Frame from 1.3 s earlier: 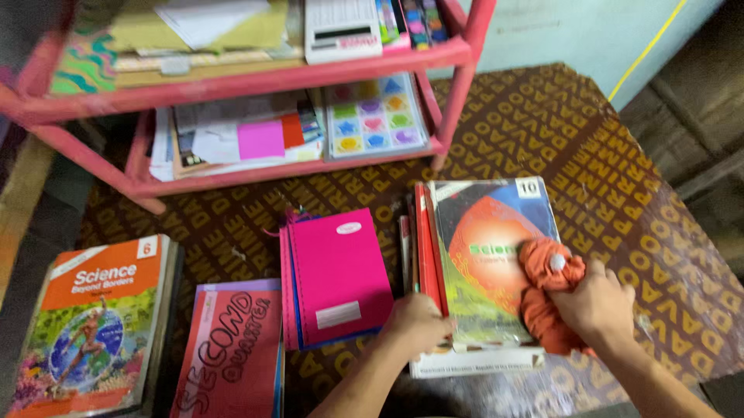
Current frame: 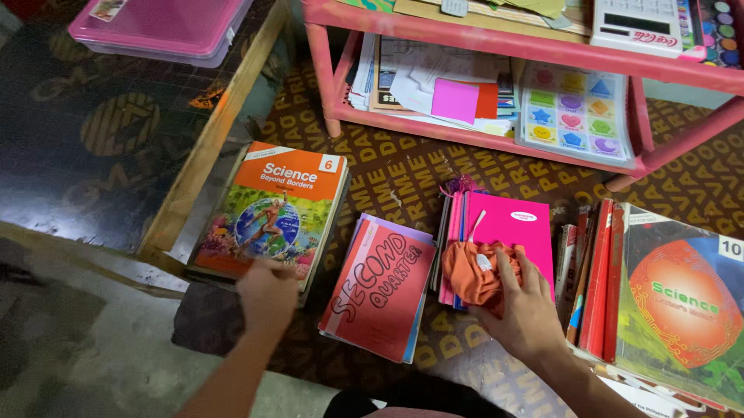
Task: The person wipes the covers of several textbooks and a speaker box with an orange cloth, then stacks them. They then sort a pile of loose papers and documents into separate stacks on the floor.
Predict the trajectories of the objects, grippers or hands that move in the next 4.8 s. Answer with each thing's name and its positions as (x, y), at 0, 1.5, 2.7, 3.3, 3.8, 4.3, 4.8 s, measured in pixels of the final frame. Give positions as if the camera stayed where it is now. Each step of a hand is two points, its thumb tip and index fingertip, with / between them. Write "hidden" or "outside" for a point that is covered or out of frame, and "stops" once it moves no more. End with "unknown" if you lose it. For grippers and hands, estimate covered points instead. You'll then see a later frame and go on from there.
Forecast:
orange cloth: (479, 274) (483, 265) (486, 316) (475, 261) (529, 261) (507, 304) (476, 276)
orange Science 6 textbook: (272, 217) (290, 206) (505, 264) (501, 267) (506, 280) (504, 275) (507, 281)
left hand: (292, 270)/(285, 272) (267, 213)/(255, 226) (444, 306)/(443, 299) (454, 299)/(444, 303) (442, 278)/(436, 299) (442, 277)/(429, 291) (446, 287)/(441, 297)
right hand: (473, 312)/(502, 246) (487, 312)/(498, 238) (511, 335)/(494, 281) (496, 289)/(487, 251) (527, 269)/(525, 232) (523, 335)/(511, 292) (480, 311)/(477, 264)

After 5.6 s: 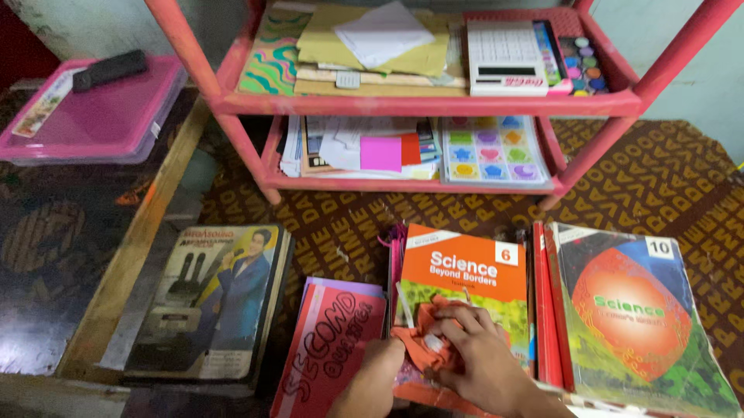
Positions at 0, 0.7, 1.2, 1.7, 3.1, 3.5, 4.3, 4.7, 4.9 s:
orange cloth: (431, 338) (431, 313) (438, 346) (438, 298) (451, 344) (450, 343) (463, 341) (491, 332) (547, 307)
orange Science 6 textbook: (463, 316) (456, 312) (458, 312) (461, 310) (461, 309) (460, 310) (471, 307) (470, 295) (501, 279)
left hand: (403, 341)/(397, 350) (403, 332)/(397, 337) (413, 341)/(404, 345) (416, 356)/(414, 346) (413, 357)/(402, 350) (414, 355)/(399, 348) (438, 336)/(438, 333) (453, 320)/(454, 317) (473, 319)/(481, 310)
right hand: (435, 379)/(425, 329) (440, 338)/(431, 290) (459, 370)/(437, 320) (439, 323)/(440, 283) (470, 374)/(448, 325) (471, 374)/(447, 324) (467, 360)/(458, 308) (494, 327)/(489, 299) (553, 295)/(545, 287)

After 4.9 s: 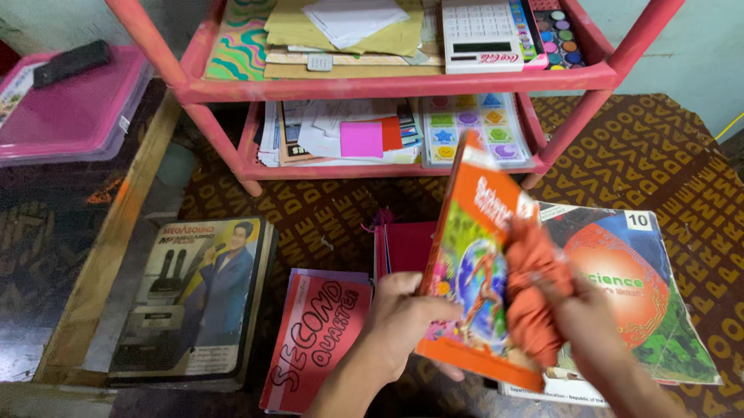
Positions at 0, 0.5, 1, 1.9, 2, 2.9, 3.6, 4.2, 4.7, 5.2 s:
orange cloth: (535, 290) (646, 314) (667, 321) (670, 325) (669, 325) (668, 322) (724, 284) (650, 322) (667, 324) (605, 298)
orange Science 6 textbook: (486, 265) (532, 258) (552, 263) (554, 273) (555, 273) (558, 285) (611, 286) (604, 281) stops
left hand: (456, 306)/(464, 297) (477, 291)/(494, 277) (499, 294)/(510, 286) (505, 295)/(520, 288) (506, 296)/(521, 287) (525, 302)/(532, 294) (594, 330)/(560, 331) (509, 333)/(497, 339) (289, 332)/(291, 329) (203, 324)/(144, 320)
right hand: (540, 277)/(532, 270) (672, 287)/(618, 280) (647, 301)/(626, 290) (646, 306)/(631, 294) (646, 306)/(632, 294) (642, 315)/(630, 297) (703, 290)/(720, 262) (645, 337)/(679, 307) (636, 334)/(665, 320) (579, 303)/(605, 289)

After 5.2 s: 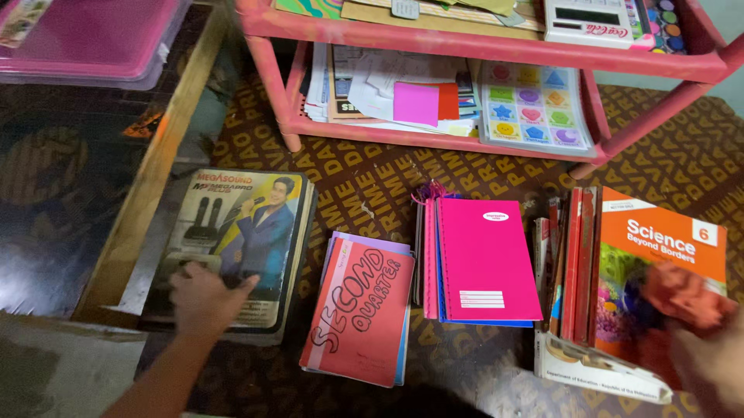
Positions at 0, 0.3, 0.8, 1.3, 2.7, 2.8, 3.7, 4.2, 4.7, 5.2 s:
orange cloth: (684, 311) (593, 307) (600, 312) (597, 308) (602, 312) (600, 312) (701, 323) outside (713, 268) (737, 269)
thick Megasound karaoke book: (232, 252) (240, 250) (246, 257) (250, 255) (256, 252) (258, 248) (607, 186) outside (740, 310) (732, 308)
left hand: (256, 282)/(194, 270) (236, 287)/(215, 273) (235, 285)/(221, 277) (244, 292)/(224, 273) (218, 268)/(228, 287) (220, 268)/(231, 282) (528, 211)/(543, 209) outside/(740, 295) (698, 311)/(639, 314) (665, 305)/(671, 270)
right hand: (654, 313)/(682, 302) (593, 322)/(625, 287) (593, 329)/(633, 289) (592, 329)/(634, 289) (591, 333)/(641, 295) (590, 335)/(638, 295) (722, 315)/(680, 298) outside (705, 293)/(738, 260) (732, 287)/outside

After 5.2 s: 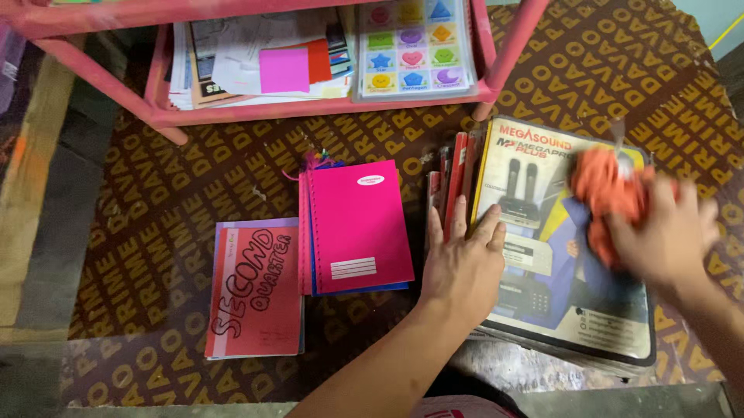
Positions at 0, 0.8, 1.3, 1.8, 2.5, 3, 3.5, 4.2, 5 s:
orange cloth: (609, 197) (573, 199) (587, 169) (557, 237) (606, 216) (518, 286) (580, 209) (573, 225) (583, 255)
left hand: (490, 256)/(499, 217) (488, 253)/(495, 186) (525, 275)/(500, 240) (522, 267)/(502, 243) (536, 297)/(507, 254) (558, 213)/(512, 190) (572, 219)/(518, 172) (600, 276)/(573, 198) (562, 232)/(529, 188)
right hand: (604, 219)/(635, 184) (570, 219)/(592, 182) (583, 187)/(611, 151) (547, 263)/(577, 227) (603, 243)/(635, 209) (508, 323)/(512, 265) (588, 237)/(590, 194) (575, 270)/(568, 212) (590, 294)/(587, 243)

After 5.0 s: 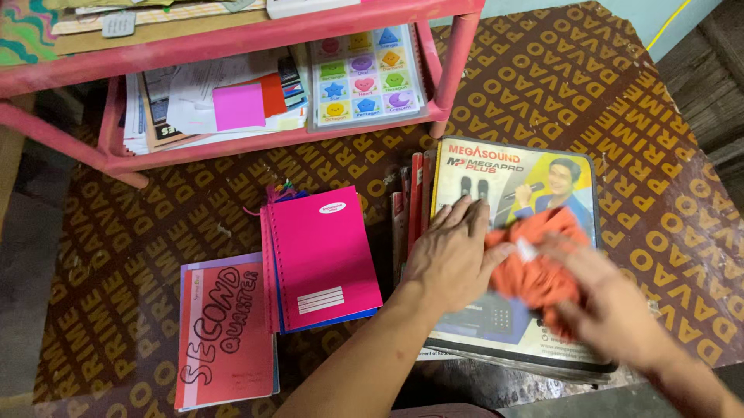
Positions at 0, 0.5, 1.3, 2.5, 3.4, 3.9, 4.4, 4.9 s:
orange cloth: (539, 262) (506, 197) (508, 180) (476, 192) (518, 249) (483, 331) (472, 154) (534, 258)
left hand: (512, 245)/(481, 201) (518, 243)/(479, 181) (526, 239)/(490, 173) (546, 232)/(500, 176) (506, 230)/(464, 195) (511, 229)/(473, 196) (566, 195)/(511, 138) (498, 222)/(458, 181)
right hand: (550, 301)/(542, 250) (500, 243)/(495, 191) (506, 211)/(506, 172) (494, 234)/(488, 188) (493, 283)/(512, 236) (510, 357)/(477, 305) (538, 215)/(498, 166) (553, 296)/(536, 240)

